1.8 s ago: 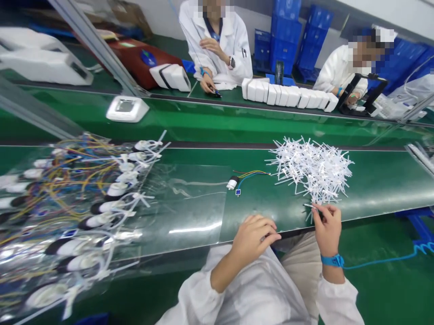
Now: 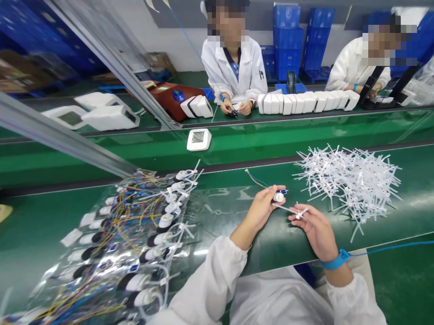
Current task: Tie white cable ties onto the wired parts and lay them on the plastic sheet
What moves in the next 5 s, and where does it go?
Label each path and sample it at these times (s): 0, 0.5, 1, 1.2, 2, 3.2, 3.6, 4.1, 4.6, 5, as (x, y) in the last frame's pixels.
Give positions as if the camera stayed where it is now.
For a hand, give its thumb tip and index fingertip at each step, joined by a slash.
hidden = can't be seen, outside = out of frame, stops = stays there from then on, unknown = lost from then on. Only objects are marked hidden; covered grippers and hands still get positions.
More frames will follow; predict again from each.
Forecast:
small white and black pump with colored wires: (278, 197) (290, 202) (295, 206) (295, 208) stops
white cross-shaped plastic tie: (299, 215) (310, 210) (316, 210) (318, 209) (315, 213) (311, 214) stops
left hand: (279, 185)/(283, 189) (290, 200)/(291, 191) (297, 208)/(293, 198) (299, 211)/(292, 202) (299, 214)/(296, 207) (298, 217)/(302, 207) (298, 217)/(303, 207) (295, 205)/(298, 202) stops
right hand: (301, 211)/(296, 208) (304, 211)/(302, 204) (308, 209)/(306, 208) (308, 210)/(309, 209) (304, 213)/(308, 212) (299, 214)/(303, 214) (297, 214)/(302, 214) (297, 213)/(298, 212) (296, 215)/(294, 214) (296, 214)/(295, 214)

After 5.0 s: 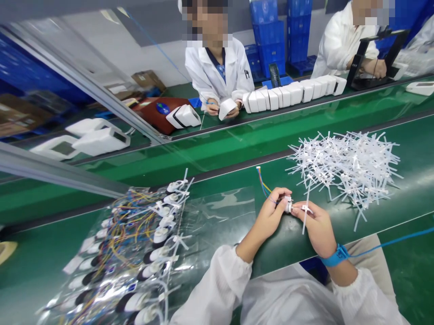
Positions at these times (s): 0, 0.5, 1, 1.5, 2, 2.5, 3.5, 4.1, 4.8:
small white and black pump with colored wires: (287, 205) (286, 206) (284, 208) (288, 207) (287, 210) (284, 205) (289, 214) (287, 214) (290, 211)
white cross-shaped plastic tie: (306, 208) (307, 210) (305, 216) (312, 212) (309, 217) (307, 211) (301, 203) (303, 202) (305, 208)
left hand: (287, 198)/(290, 195) (293, 206)/(289, 206) (292, 212)/(289, 210) (297, 213)/(292, 206) (297, 217)/(292, 211) (293, 211)/(290, 204) (299, 220)/(292, 227) (301, 220)/(289, 220) (296, 207)/(300, 206)
right hand: (292, 210)/(291, 210) (295, 209)/(293, 209) (295, 212)/(291, 212) (296, 209)/(296, 208) (296, 213)/(295, 215) (307, 213)/(303, 200) (299, 208)/(297, 213) (300, 208)/(304, 208) (303, 203)/(299, 196)

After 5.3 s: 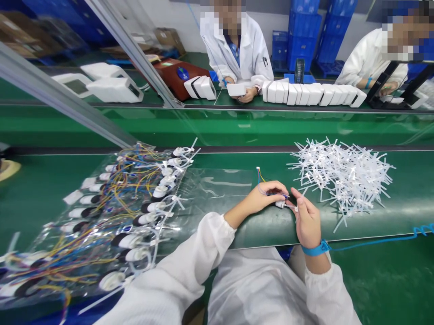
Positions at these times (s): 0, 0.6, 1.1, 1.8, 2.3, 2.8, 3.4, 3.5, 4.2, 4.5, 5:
white cross-shaped plastic tie: (296, 209) (293, 215) (294, 221) (294, 220) (294, 220) (293, 221) (292, 218) stops
right hand: (298, 199)/(291, 192) (295, 201)/(289, 197) (290, 201)/(286, 202) (289, 201)/(287, 203) (289, 201)/(287, 202) (290, 200)/(288, 201) (289, 200)/(290, 201) (290, 200)/(289, 202) (293, 197)/(295, 194) (291, 198)/(291, 197) (291, 197)/(291, 196)

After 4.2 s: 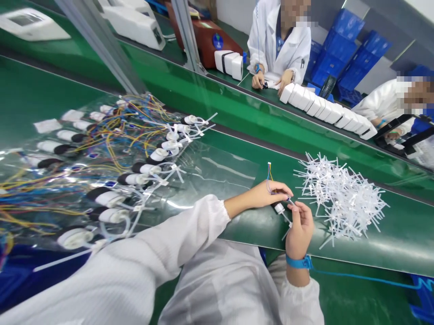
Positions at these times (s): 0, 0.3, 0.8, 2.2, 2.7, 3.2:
small white and black pump with colored wires: (279, 207) (278, 208) (279, 207) (278, 208) outside outside
white cross-shaped plastic tie: (290, 225) (288, 226) (288, 224) (286, 196) hidden hidden
left hand: (288, 199)/(292, 198) (288, 202)/(290, 201) (287, 202)/(292, 198) (285, 222)/(285, 217) outside outside
right hand: (294, 206)/(294, 204) (291, 207)/(290, 206) (292, 206)/(289, 205) (312, 214)/(297, 205) unknown

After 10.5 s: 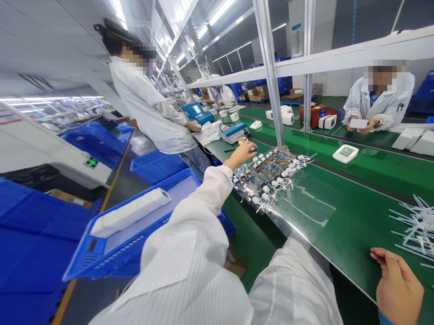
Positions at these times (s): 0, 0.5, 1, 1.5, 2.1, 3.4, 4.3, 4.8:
small white and black pump with colored wires: (253, 150) (266, 152) (272, 165) (271, 172) (265, 174) (263, 168) (262, 168) (272, 182)
left hand: (256, 154)/(258, 149) (271, 159)/(271, 153) (269, 173)/(282, 156) (256, 161)/(257, 156) (242, 176)/(245, 174) (246, 144)/(253, 150) (249, 138)/(255, 144) (268, 147)/(275, 156)
right hand: (386, 253)/(380, 254) (386, 255)/(377, 254) (279, 178)/(289, 168) (269, 170)/(272, 169) (264, 176)/(262, 172) (263, 172)/(264, 166) (263, 173)/(267, 169) (264, 188)/(264, 183)

